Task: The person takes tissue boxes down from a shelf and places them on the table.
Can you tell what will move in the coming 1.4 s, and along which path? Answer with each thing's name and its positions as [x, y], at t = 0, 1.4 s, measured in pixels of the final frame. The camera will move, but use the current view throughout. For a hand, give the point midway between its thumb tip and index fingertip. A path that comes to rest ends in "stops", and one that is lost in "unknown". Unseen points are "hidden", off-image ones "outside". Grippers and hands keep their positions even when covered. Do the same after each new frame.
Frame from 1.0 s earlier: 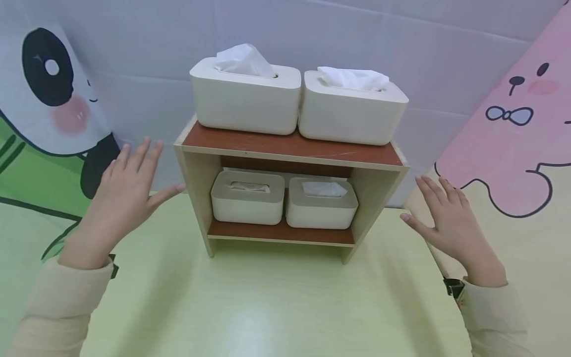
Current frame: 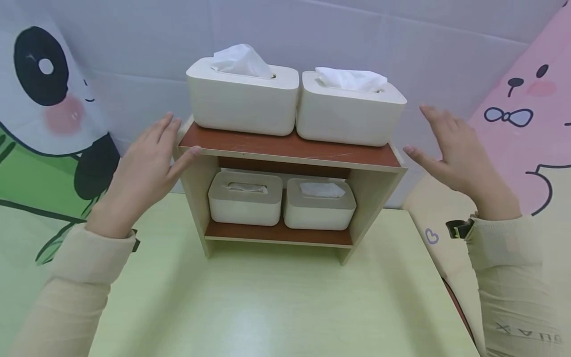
left hand: [181, 137] [191, 129]

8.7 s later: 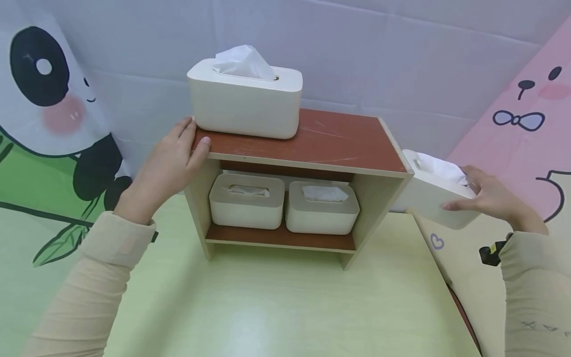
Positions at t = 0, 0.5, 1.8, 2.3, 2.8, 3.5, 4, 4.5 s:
cream tissue box: [436, 189] [418, 211] [392, 246] [387, 251] [385, 253] [382, 251] [382, 248] [382, 244]
right hand: [440, 188] [419, 207] [390, 242] [386, 247] [384, 250] [383, 248] [384, 245] [388, 240]

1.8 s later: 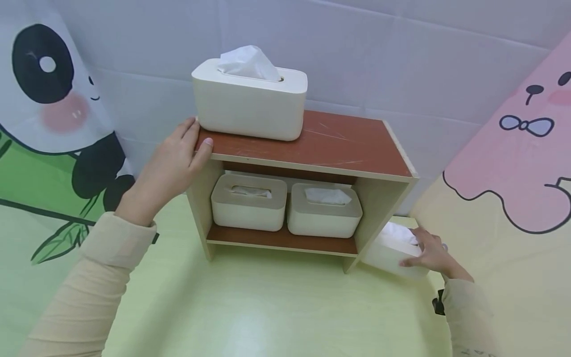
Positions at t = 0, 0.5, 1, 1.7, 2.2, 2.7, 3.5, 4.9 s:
cream tissue box: [395, 250] [390, 255] [388, 257] [385, 255] [385, 252] [385, 248] [387, 247] [390, 248]
right hand: [393, 246] [388, 251] [387, 254] [386, 252] [386, 248] [391, 243] [394, 242] [435, 159]

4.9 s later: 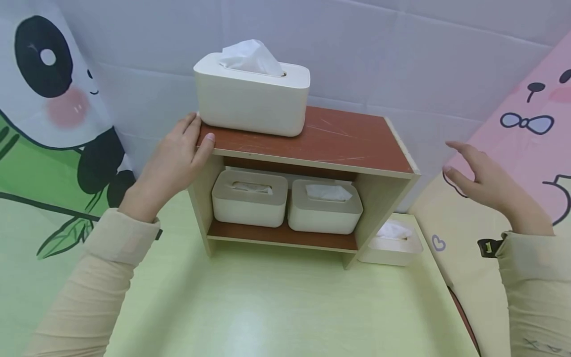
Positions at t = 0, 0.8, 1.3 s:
right hand: [436, 155] [397, 124] [371, 115]

